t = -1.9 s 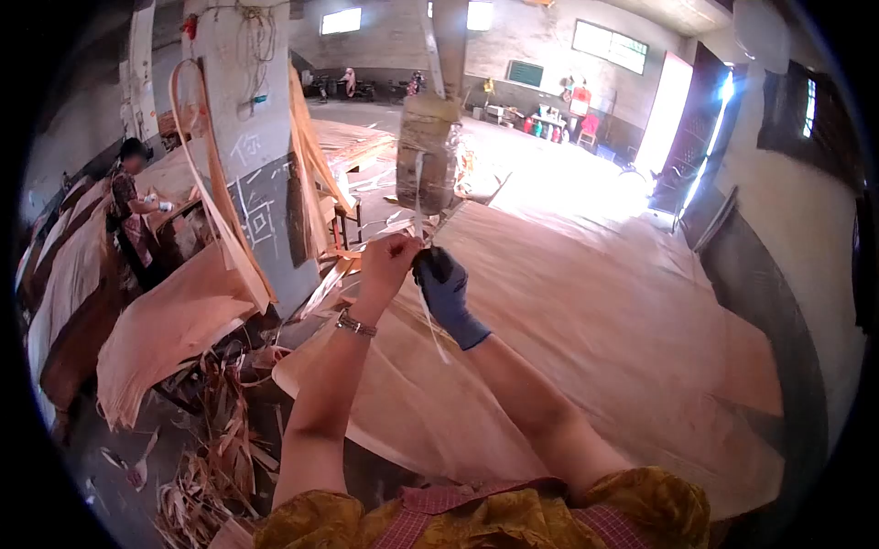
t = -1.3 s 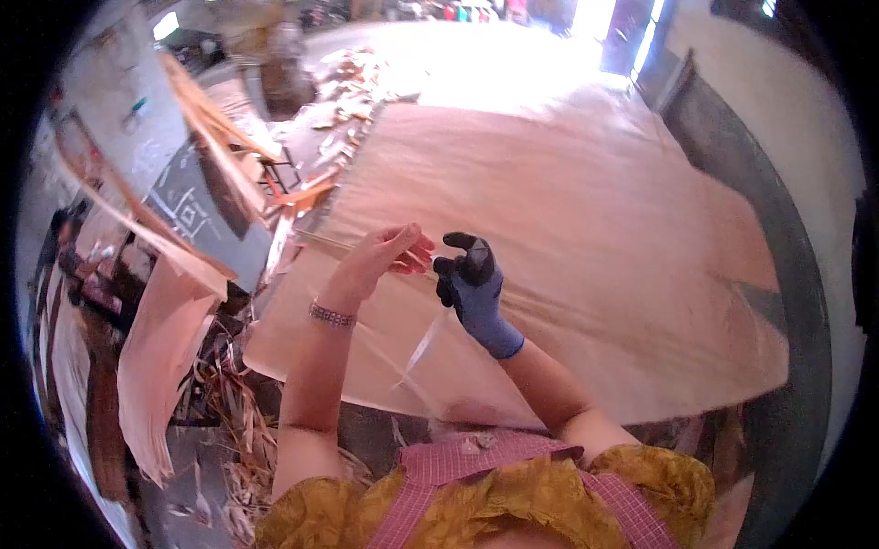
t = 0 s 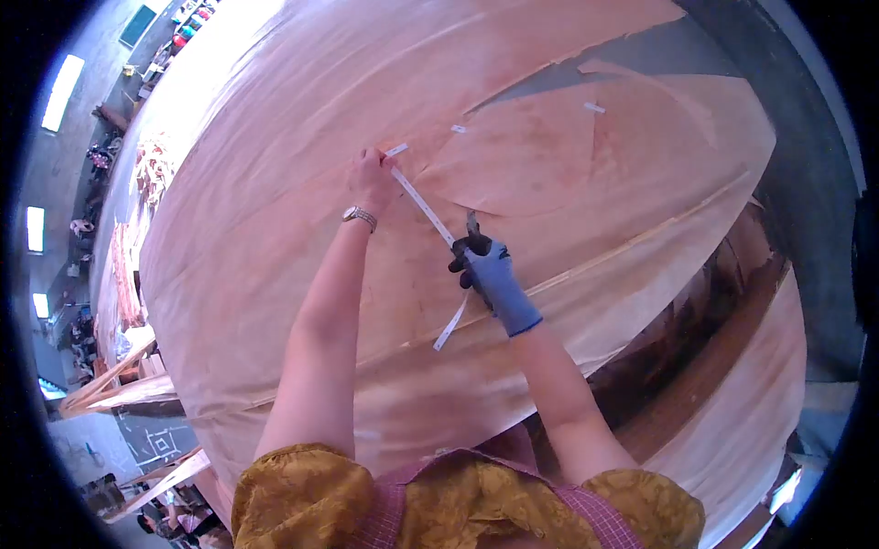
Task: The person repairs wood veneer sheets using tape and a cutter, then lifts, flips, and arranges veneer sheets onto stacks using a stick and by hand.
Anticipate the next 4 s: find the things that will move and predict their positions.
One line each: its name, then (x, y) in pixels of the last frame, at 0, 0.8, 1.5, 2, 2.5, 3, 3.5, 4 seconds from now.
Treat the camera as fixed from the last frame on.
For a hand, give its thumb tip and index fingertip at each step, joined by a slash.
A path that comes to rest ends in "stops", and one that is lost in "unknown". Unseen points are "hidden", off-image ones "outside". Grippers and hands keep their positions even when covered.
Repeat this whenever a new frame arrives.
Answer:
short strip of white tape: (448, 240) (431, 241) (479, 202) (550, 206) (598, 211) (592, 215) (559, 198) hidden
metal cutter: (474, 236) (453, 237) (477, 152) (556, 149) (611, 153) (606, 177) (588, 204) (587, 206)
left hand: (391, 159)/(384, 162) (392, 190)/(391, 173) (411, 195)/(411, 158) (455, 167)/(454, 149) (589, 170)/(597, 154) (581, 206)/(593, 178) (542, 181)/(548, 156) (543, 236)/(552, 210)
right hand: (457, 244)/(453, 246) (436, 242)/(437, 251) (463, 161)/(460, 169) (545, 151)/(547, 157) (610, 161)/(615, 163) (598, 183)/(610, 186) (571, 207)/(567, 215) (578, 217)/(583, 218)

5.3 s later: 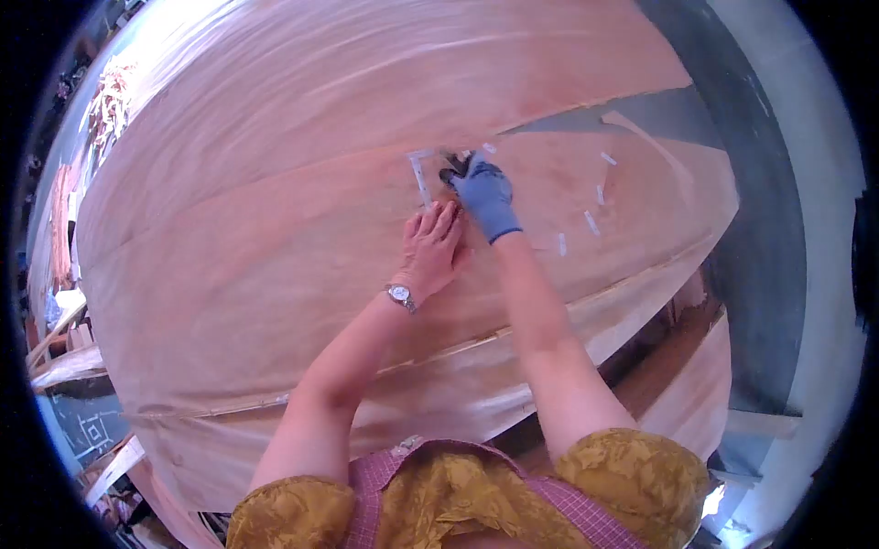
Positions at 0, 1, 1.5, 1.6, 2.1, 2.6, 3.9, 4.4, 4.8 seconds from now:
metal cutter: (456, 165) (420, 373) (240, 520) (239, 528) hidden hidden hidden (172, 509) hidden
long bamboo stick: (412, 361) (214, 422) (194, 526) (195, 532) (186, 548) (140, 528) stops
left hand: (464, 249)/(461, 214) (170, 426)/(160, 413) (202, 503)/(200, 496) (208, 513)/(207, 505) (211, 522)/(217, 520) (125, 462)/(120, 450) unknown
right hand: (448, 178)/(470, 167) (409, 370)/(412, 352) (227, 515)/(228, 504) (227, 524)/(227, 513) (195, 533)/(190, 522) (192, 502)/(193, 494) unknown

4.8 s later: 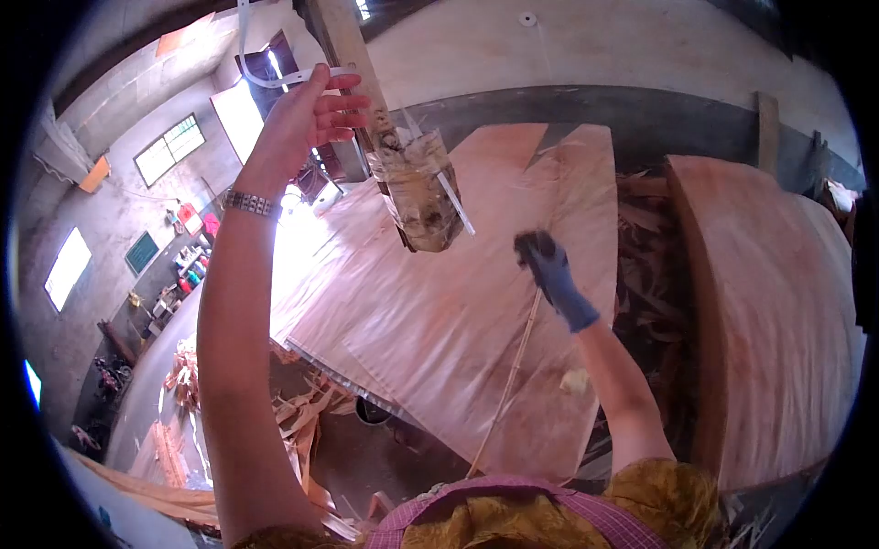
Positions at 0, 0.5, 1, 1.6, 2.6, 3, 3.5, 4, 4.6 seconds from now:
metal cutter: (536, 258) (479, 184) (445, 187) (444, 173) (450, 179) (456, 194) (462, 244) (471, 255) (481, 267)
long white feed tape: (350, 75) (366, 101) (359, 135) (378, 130) (378, 130) (382, 136) (408, 193) (414, 192) (438, 196)
left hand: (325, 64)/(355, 82) (323, 48)/(382, 82) (336, 77)/(360, 110) (375, 71)/(375, 102) (390, 119)/(370, 99) (379, 142)/(379, 114) (390, 149)/(387, 136) (401, 122)/(372, 118) (466, 234)/(444, 247)
right hand: (520, 245)/(518, 243) (445, 182)/(446, 193) (419, 198)/(419, 178) (424, 199)/(435, 157) (431, 192)/(430, 173) (437, 194)/(431, 201) (441, 244)/(434, 234) (453, 253)/(447, 242) (465, 252)/(449, 258)

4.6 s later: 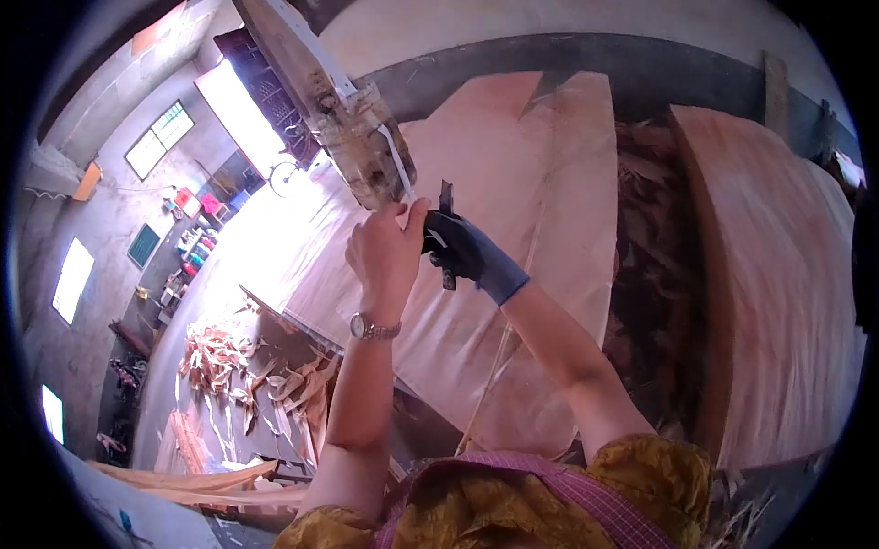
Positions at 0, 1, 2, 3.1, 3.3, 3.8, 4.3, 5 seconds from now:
metal cutter: (448, 233) (567, 293) (319, 70) (494, 360) (482, 385) (482, 418) hidden hidden
large thin veneer sheet: (478, 261) (478, 261) (478, 261) (478, 261) (441, 302) (428, 270) (517, 291) (602, 295)
long bamboo stick: (512, 323) (512, 323) (512, 323) (490, 336) (482, 338) (499, 300) (542, 369) hidden
yellowish sponge: hidden (551, 306) (295, 105) (326, 93) stops
long white feed tape: (396, 158) (376, 176) (373, 169) hidden hidden hidden (391, 178) (391, 178)
left hand: (420, 200)/(400, 215) (403, 213)/(396, 223) (404, 215)/(396, 220) (410, 338)/(399, 324) (398, 349)/(382, 329) (371, 312)/(356, 299) (534, 334)/(537, 327) (640, 404)/(642, 388)
right hand: (426, 218)/(413, 226) (555, 309)/(553, 292) (298, 109)/(308, 72) (482, 361)/(502, 353) (468, 388)/(493, 382) (468, 417)/(481, 419) (511, 460)/(516, 457) (519, 453)/(525, 440)

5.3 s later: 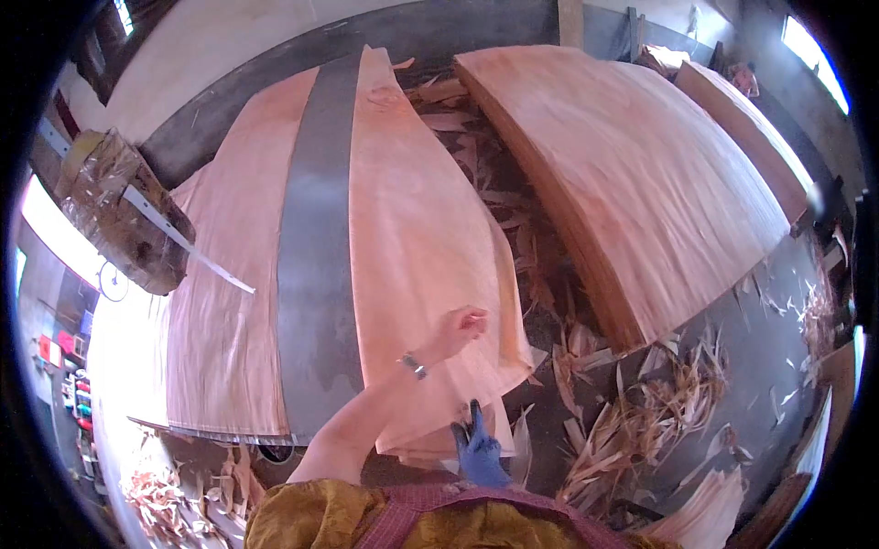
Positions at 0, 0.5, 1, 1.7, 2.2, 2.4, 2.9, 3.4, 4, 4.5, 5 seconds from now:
metal cutter: hidden hidden (758, 311) (785, 227) (774, 210) (767, 215) (754, 238) (745, 253) hidden hidden hidden
large thin veneer sheet: (429, 254) (516, 218) (746, 195) (762, 146) (788, 146) (783, 146) (760, 148) (728, 157) (715, 184) (713, 192) (711, 194)
left hand: (484, 323)/(485, 316) (551, 291)/(524, 252) (759, 250)/(753, 222) (670, 277)/(670, 276) (696, 254)/(693, 251) (702, 248)/(697, 243) (686, 273)/(677, 270) (672, 300)/(662, 301) (684, 303)/(683, 304) (680, 308)/(677, 312) (674, 317)/(669, 320)
right hand: (456, 430)/(476, 407) (545, 386)/(535, 385) (754, 300)/(749, 311) (780, 210)/(777, 213) (771, 199)/(767, 200) (765, 206)/(762, 206) (752, 232)/(750, 232) (743, 250)/(742, 245) (741, 260)/(740, 251) stops

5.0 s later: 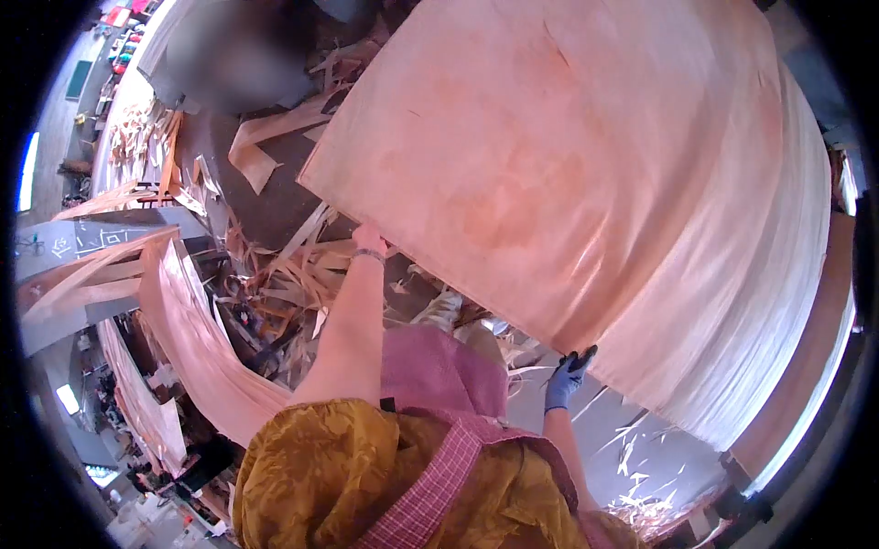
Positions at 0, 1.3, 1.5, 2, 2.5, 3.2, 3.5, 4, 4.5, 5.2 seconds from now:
large thin veneer sheet: (570, 124) (557, 173) (557, 174) (649, 132) stops
long bamboo stick: hidden hidden hidden (570, 379) (615, 408) (707, 308) (692, 339) (663, 386) (663, 366) (660, 369)
small reddish veneer scrap: hidden hidden hidden hidden (783, 114) (783, 114) (783, 114) (783, 114) hidden (837, 165)
left hand: (372, 217)/(373, 214) (371, 218)/(369, 214) (365, 213)/(368, 211) (437, 253)/(423, 222) (511, 277)/(521, 257) (640, 380)/(636, 373) (615, 418)/(608, 417) (582, 462)/(572, 458) (572, 462)/(563, 458) (540, 486)/(528, 484)
right hand: (575, 354)/(593, 347) (568, 354)/(587, 349) (568, 354)/(588, 348) (551, 393)/(557, 392) (600, 417)/(595, 425) (575, 447)/(565, 449) (525, 464)/(516, 467) (509, 488)/(499, 493) (518, 494)/(508, 499) (522, 496)/(513, 500)

